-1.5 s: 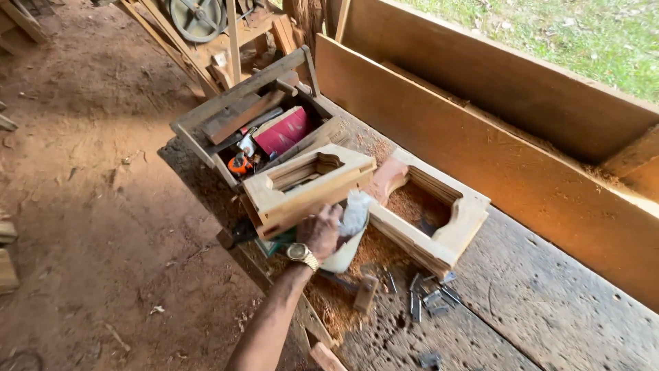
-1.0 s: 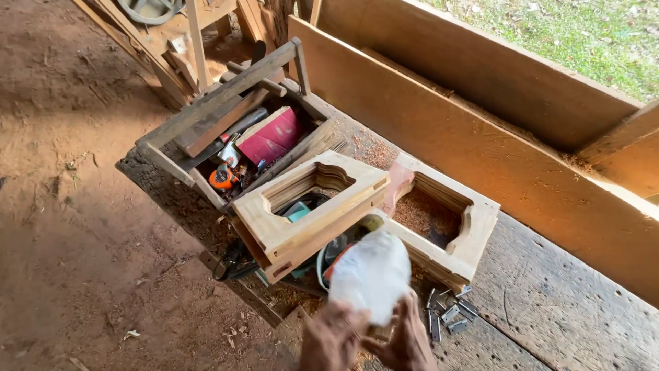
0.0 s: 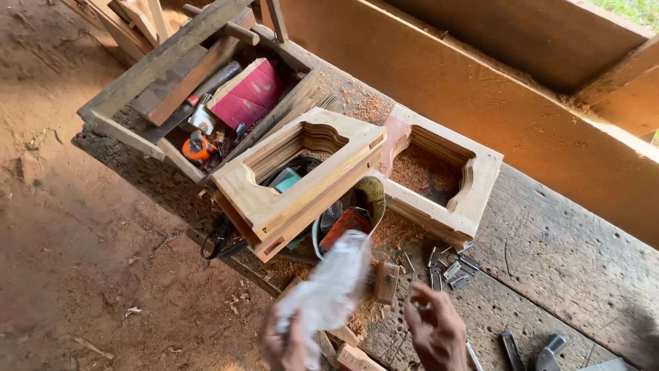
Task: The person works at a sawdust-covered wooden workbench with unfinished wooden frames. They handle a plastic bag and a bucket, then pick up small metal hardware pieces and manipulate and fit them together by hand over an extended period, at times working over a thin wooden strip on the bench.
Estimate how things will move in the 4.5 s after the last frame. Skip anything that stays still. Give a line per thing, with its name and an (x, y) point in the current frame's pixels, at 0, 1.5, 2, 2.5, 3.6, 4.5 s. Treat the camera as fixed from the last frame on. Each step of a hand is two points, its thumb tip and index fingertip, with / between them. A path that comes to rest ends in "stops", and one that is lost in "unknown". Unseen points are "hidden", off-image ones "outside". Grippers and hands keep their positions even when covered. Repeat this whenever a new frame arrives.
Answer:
large clear plastic bag: (324, 292) (314, 265) stops
cut plastic bucket: (350, 214) (378, 259) (378, 250) (373, 252) (378, 249) (385, 251)
small plastic bag of screws: hidden hidden hidden (395, 219) (480, 298) (488, 313)
orange and white cardboard package: (345, 229) (376, 256) (374, 254) (371, 252) (395, 282) (401, 279)
left hand: (296, 314)/(287, 310) (351, 295)/(335, 265) (376, 289)/(380, 278) (369, 282)/(373, 272) (379, 291)/(361, 278) (383, 285)/(365, 281)
right hand: (400, 312)/(404, 287) (385, 303)/(382, 281) (386, 240)/(388, 244) (406, 209)/(400, 211) (526, 299)/(512, 290) (518, 316)/(516, 328)

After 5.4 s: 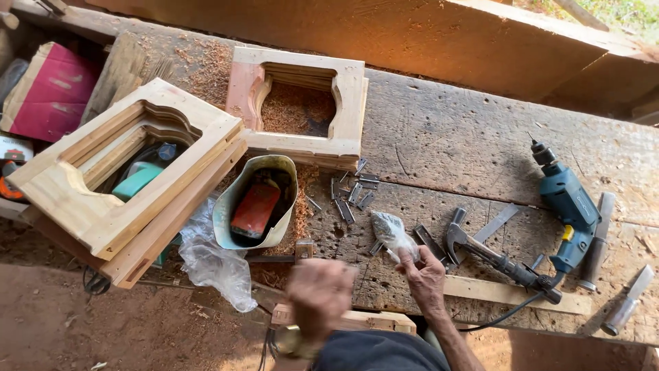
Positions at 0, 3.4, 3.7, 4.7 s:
small plastic bag of screws: (394, 236) (279, 156) (279, 156) (371, 221)
orange and white cardboard package: (254, 209) (219, 170) (223, 170) (225, 181)
left hand: (330, 278)/(325, 274) (205, 188)/(200, 179) (210, 189)/(203, 179) (214, 189)/(209, 187)

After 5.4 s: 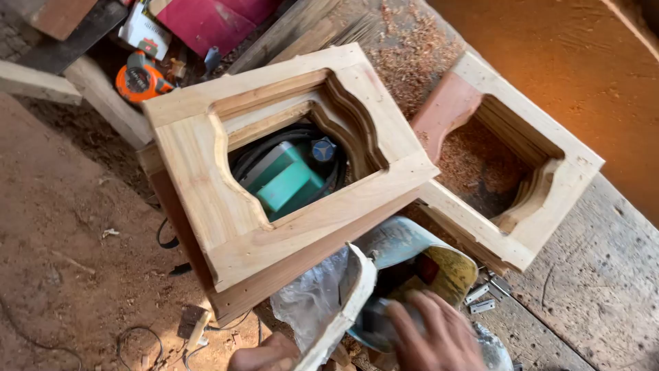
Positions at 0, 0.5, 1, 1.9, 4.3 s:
orange and white cardboard package: (343, 311) (348, 315) (345, 319) (335, 290) (302, 314)
small clear case with black base: (377, 322) (443, 351) (488, 370) (419, 332) (420, 359)
left hand: (293, 360)/(292, 369) (297, 368)/outside (292, 365)/outside (307, 341)/(306, 327) (266, 370)/(271, 361)

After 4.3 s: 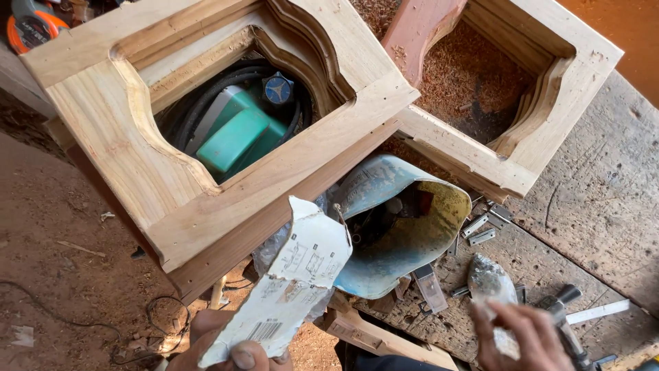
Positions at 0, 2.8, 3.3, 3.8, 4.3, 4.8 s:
cut plastic bucket: (396, 227) (441, 249) (431, 259) (424, 258) (429, 258) (415, 248)
orange and white cardboard package: (288, 283) hidden (322, 302) (411, 278) hidden hidden
right hand: (482, 310)/(497, 309) (424, 272)/(438, 274) (419, 289)/(436, 277) (414, 284)/(432, 277) (415, 279)/(431, 271) (408, 273)/(421, 265)

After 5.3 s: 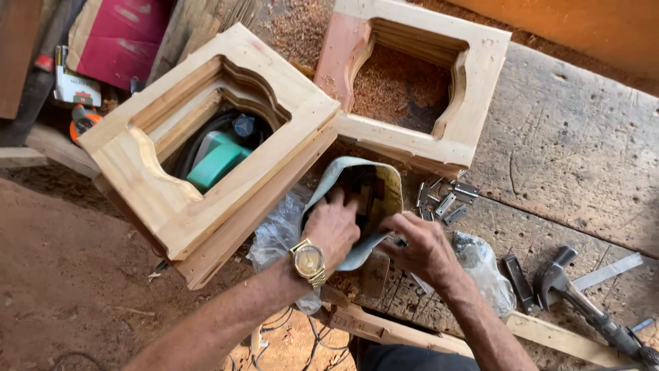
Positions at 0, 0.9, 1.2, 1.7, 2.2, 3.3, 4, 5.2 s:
cut plastic bucket: (357, 209) (357, 212) (355, 208) (354, 208) (352, 195) (351, 194) (353, 204) (360, 202)
left hand: (339, 232)/(340, 226) (333, 228)/(329, 225) (327, 227)/(328, 223) (326, 236)/(329, 232) (312, 217)/(326, 212) (344, 213)/(339, 213) (364, 201)/(365, 183) (349, 223)/(356, 210)
right hand: (377, 243)/(379, 231) (387, 248)/(385, 235) (394, 250)/(381, 235) (395, 245)/(382, 234) (385, 240)/(374, 228) (378, 243)/(367, 226) (376, 250)/(371, 238) (422, 302)/(428, 286)

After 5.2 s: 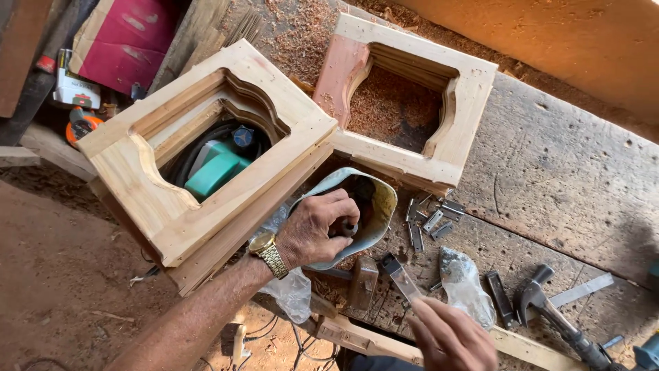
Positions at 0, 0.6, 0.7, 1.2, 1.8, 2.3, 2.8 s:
small metal cylindrical sleeve: (349, 227) (354, 235) (355, 233) (351, 234) (349, 260) (346, 255) (344, 248)
left hand: (343, 239)/(350, 226) (351, 246)/(355, 230) (352, 247)/(356, 230) (350, 241)/(355, 229) (357, 264)/(355, 256) (358, 262)/(348, 252) (353, 251)/(345, 238)
right hand: (412, 319)/(418, 303) (450, 338)/(492, 313) (456, 337)/(495, 312) (464, 342)/(501, 318) (457, 348)/(489, 326) (456, 341)/(487, 320) (458, 339)/(487, 321)

